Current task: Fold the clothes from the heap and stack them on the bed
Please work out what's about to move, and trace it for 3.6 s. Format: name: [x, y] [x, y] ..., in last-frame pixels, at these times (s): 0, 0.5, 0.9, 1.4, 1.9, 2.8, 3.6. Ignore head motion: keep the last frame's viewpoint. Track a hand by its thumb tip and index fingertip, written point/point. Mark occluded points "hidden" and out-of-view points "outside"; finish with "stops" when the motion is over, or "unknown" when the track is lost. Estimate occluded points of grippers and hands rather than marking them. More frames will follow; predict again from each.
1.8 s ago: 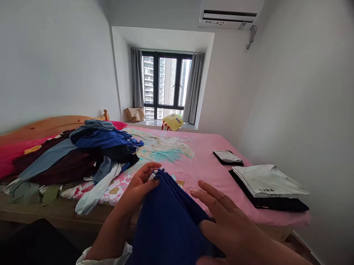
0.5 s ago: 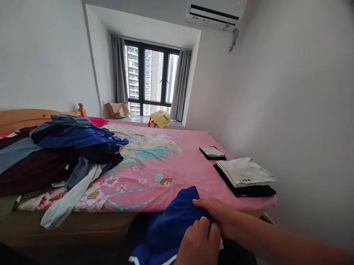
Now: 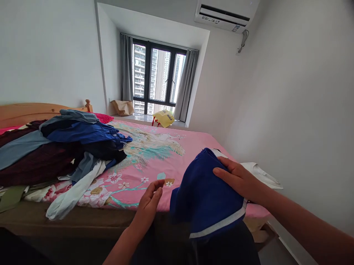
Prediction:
blue shorts with white stripes: [209, 195] [204, 198] [210, 205] [208, 189] [186, 172] [171, 181] [173, 181]
left hand: [162, 189]/[165, 183] [158, 214]/[168, 220] [167, 231]/[182, 230] [166, 193]/[170, 193] [163, 164]/[164, 167] [147, 200]/[149, 195] [151, 192]/[150, 195]
right hand: [213, 169]/[207, 168] [222, 151]/[220, 146] [225, 170]/[220, 164] [240, 163]/[237, 158] [224, 147]/[217, 143] [207, 184]/[205, 188] [199, 184]/[198, 186]

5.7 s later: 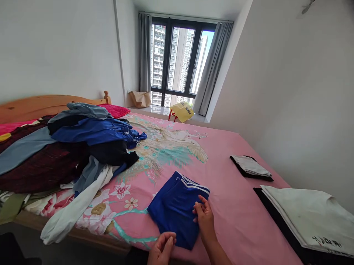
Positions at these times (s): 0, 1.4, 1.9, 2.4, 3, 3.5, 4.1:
blue shorts with white stripes: [177, 208] [195, 199] [190, 211] [185, 220] [186, 217] [191, 210] [190, 216]
right hand: [195, 201]/[199, 196] [190, 181]/[195, 169] [190, 204]/[186, 200] [190, 182]/[188, 180] [181, 174]/[185, 178] [180, 219]/[176, 203] [218, 212]/[221, 207]

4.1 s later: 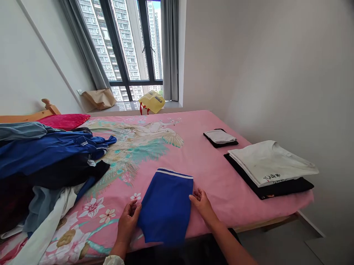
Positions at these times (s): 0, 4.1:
left hand: [141, 204]/[138, 200] [140, 226]/[143, 218]
right hand: [189, 193]/[195, 186] [153, 199]/[153, 190]

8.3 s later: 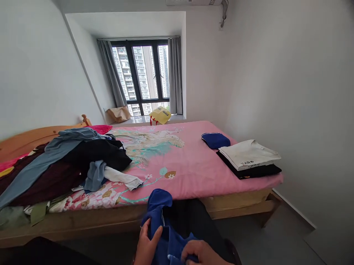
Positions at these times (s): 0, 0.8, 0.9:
blue shorts with white stripes and drawstring: [166, 232] [171, 245] [170, 244]
left hand: [158, 221]/[151, 214] [139, 243]/[134, 259] [132, 245]/[127, 264]
right hand: [190, 264]/[180, 260] [189, 214]/[184, 205] [186, 214]/[183, 204]

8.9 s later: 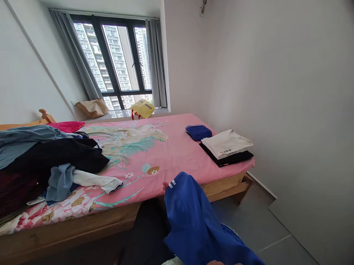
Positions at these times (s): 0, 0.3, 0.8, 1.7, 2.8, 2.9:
blue shorts with white stripes and drawstring: hidden [191, 235] [196, 209] [197, 206] [197, 205] [199, 202]

